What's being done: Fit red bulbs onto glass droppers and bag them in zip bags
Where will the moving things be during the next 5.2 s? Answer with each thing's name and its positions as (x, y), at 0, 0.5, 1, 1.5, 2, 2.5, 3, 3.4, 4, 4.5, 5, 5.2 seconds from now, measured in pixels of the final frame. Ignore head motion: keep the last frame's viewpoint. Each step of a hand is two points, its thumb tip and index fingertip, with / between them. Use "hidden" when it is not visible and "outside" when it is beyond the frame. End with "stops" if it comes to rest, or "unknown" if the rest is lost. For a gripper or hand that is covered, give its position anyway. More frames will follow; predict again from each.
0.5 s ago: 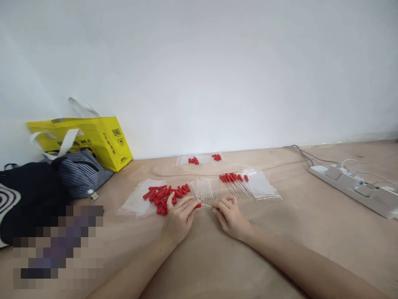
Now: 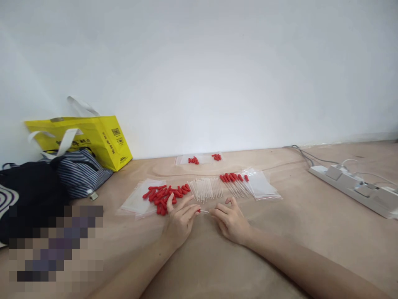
red rubber bulb: (197, 211) (200, 215) (196, 213) (199, 214) (197, 209) (223, 178) stops
clear glass dropper tube: (208, 213) (209, 215) (208, 211) (209, 214) (209, 209) (227, 185) hidden hidden hidden hidden hidden hidden
red rubber bulb: hidden hidden hidden hidden hidden hidden (171, 214) (171, 215) (198, 216) (197, 210) (192, 212) (191, 213)
left hand: (197, 210)/(203, 210) (199, 214)/(204, 218) (202, 216)/(201, 206) (201, 213)/(200, 217) (196, 210)/(196, 206) (186, 207)/(187, 203) (179, 212)/(177, 207) (169, 218)/(173, 216) (199, 219)/(201, 217) (196, 212)/(201, 210) (190, 215)/(193, 212) (190, 218)/(190, 216)
right hand: (218, 215)/(211, 218) (219, 216)/(210, 217) (212, 212)/(209, 214) (212, 213)/(209, 216) (218, 209)/(210, 208) (229, 186)/(228, 184) (226, 183)/(226, 187) (226, 184)/(224, 187) (225, 210)/(223, 214) (220, 214)/(213, 215) (222, 212)/(216, 214) (222, 212)/(216, 213)

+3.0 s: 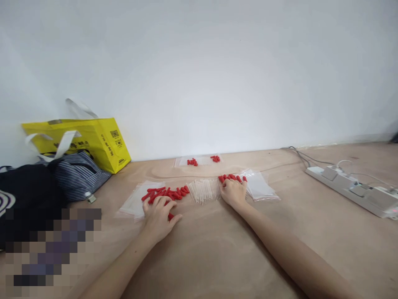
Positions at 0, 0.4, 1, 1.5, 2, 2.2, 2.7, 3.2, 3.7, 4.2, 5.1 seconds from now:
red rubber bulb: (170, 216) (170, 217) (197, 218) (197, 212) (191, 214) (190, 215) (196, 212) (194, 212) (197, 219) (197, 218) (208, 186)
clear glass dropper tube: hidden hidden (214, 213) (209, 211) (211, 209) (211, 210) (209, 210) (205, 213) (207, 218) (206, 217) (216, 193)
left hand: (179, 214)/(176, 209) (168, 220)/(173, 218) (198, 220)/(200, 218) (196, 214)/(200, 212) (190, 217)/(192, 214) (190, 220)/(189, 217) (194, 213)/(198, 206) (196, 212)/(198, 214) (199, 220)/(201, 222) (200, 220)/(201, 221) (189, 212)/(189, 196)
right hand: (225, 185)/(225, 188) (225, 186)/(223, 188) (224, 212)/(223, 215) (219, 215)/(212, 216) (222, 213)/(215, 215) (221, 213)/(215, 215) (219, 213)/(213, 214) (215, 217)/(210, 221) (218, 219)/(211, 221) (210, 217)/(207, 220) (220, 199)/(218, 197)

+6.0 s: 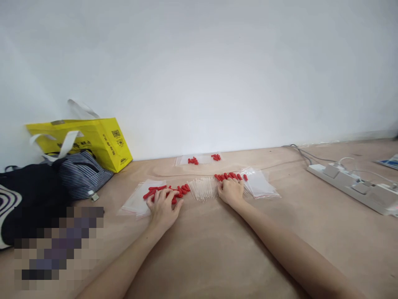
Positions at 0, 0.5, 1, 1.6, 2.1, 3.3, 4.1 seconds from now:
red rubber bulb: hidden (186, 186) (185, 184) (194, 215) (194, 214) (194, 211) (197, 219)
left hand: (180, 200)/(179, 194) (188, 185)/(187, 190) (186, 186)/(188, 188) (194, 216)/(193, 215) (197, 214)/(198, 216) (197, 211)/(200, 213) (201, 217)/(203, 220)
right hand: (221, 185)/(223, 188) (219, 185)/(222, 188) (219, 183)/(220, 191) (221, 211)/(220, 214) (215, 213)/(217, 212) (213, 213)/(208, 216) (210, 216)/(206, 218)

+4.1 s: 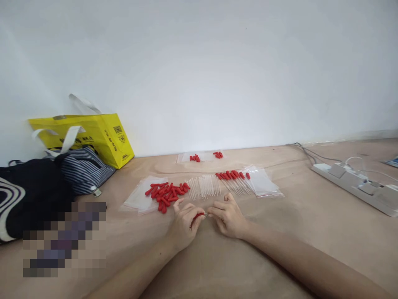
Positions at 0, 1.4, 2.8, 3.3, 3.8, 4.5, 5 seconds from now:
red rubber bulb: (198, 216) (219, 175) stops
red rubber bulb: hidden (181, 193) (197, 212) (196, 209) (198, 213) (200, 217) (212, 181)
clear glass dropper tube: hidden hidden (214, 207) (209, 210) (209, 212) (209, 216) (220, 187)
left hand: (202, 215)/(205, 217) (181, 195)/(182, 191) (197, 212)/(201, 203) (199, 210)/(203, 209) (201, 213)/(203, 216) (204, 217)/(204, 221) (193, 207)/(192, 194)
right hand: (212, 214)/(207, 215) (221, 182)/(223, 184) (219, 207)/(217, 210) (215, 212)/(211, 213) (217, 213)/(212, 217) (214, 214)/(210, 218) (227, 192)/(221, 189)

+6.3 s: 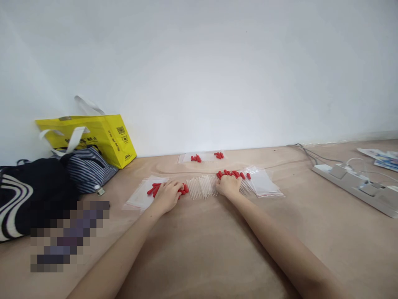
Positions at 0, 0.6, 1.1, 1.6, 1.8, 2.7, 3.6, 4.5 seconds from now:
red rubber bulb: (181, 190) (202, 212) (199, 208) (200, 214) (202, 216) (201, 213) (247, 178) hidden
clear glass dropper tube: hidden (218, 196) (210, 208) (210, 212) (211, 215) (211, 210) hidden hidden
left hand: (180, 192)/(183, 193) (203, 215)/(206, 211) (201, 210)/(203, 210) (202, 213)/(204, 217) (203, 216)/(205, 221) (202, 215)/(203, 217) (181, 204)/(179, 197) (179, 195)/(184, 194)
right hand: (219, 182)/(222, 185) (223, 198)/(219, 198) (220, 213)/(209, 208) (225, 214)/(215, 216) (223, 214)/(215, 216) (216, 210)/(210, 211) (245, 179)/(245, 181) (219, 182)/(222, 186)

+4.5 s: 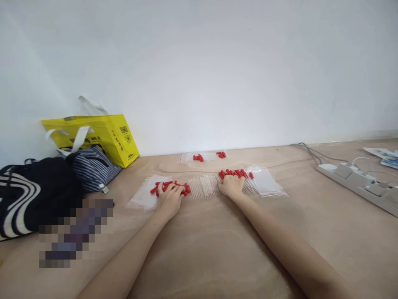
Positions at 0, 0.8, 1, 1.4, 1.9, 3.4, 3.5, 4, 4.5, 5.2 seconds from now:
red rubber bulb: (183, 192) (203, 211) (203, 208) (203, 205) (200, 209) (249, 171) stops
clear glass dropper tube: hidden (220, 204) (217, 207) (216, 207) (212, 208) (254, 177) (254, 179) hidden hidden hidden
red rubber bulb: hidden hidden hidden hidden hidden hidden hidden (179, 194) (202, 205) (199, 213)
left hand: (182, 194)/(186, 193) (201, 212)/(202, 210) (203, 211)/(207, 203) (204, 208)/(207, 206) (205, 209)/(206, 211) (178, 197)/(175, 188) (178, 197)/(175, 190) (180, 193)/(181, 194) (199, 207)/(205, 205) (198, 215)/(204, 210)
right hand: (221, 181)/(224, 185) (228, 208)/(221, 207) (225, 210)/(215, 207) (221, 213)/(212, 208) (227, 213)/(214, 210) (255, 179)/(253, 176) (257, 180)/(255, 179) (231, 185)/(231, 188) (221, 182)/(223, 185) (230, 203)/(222, 202)

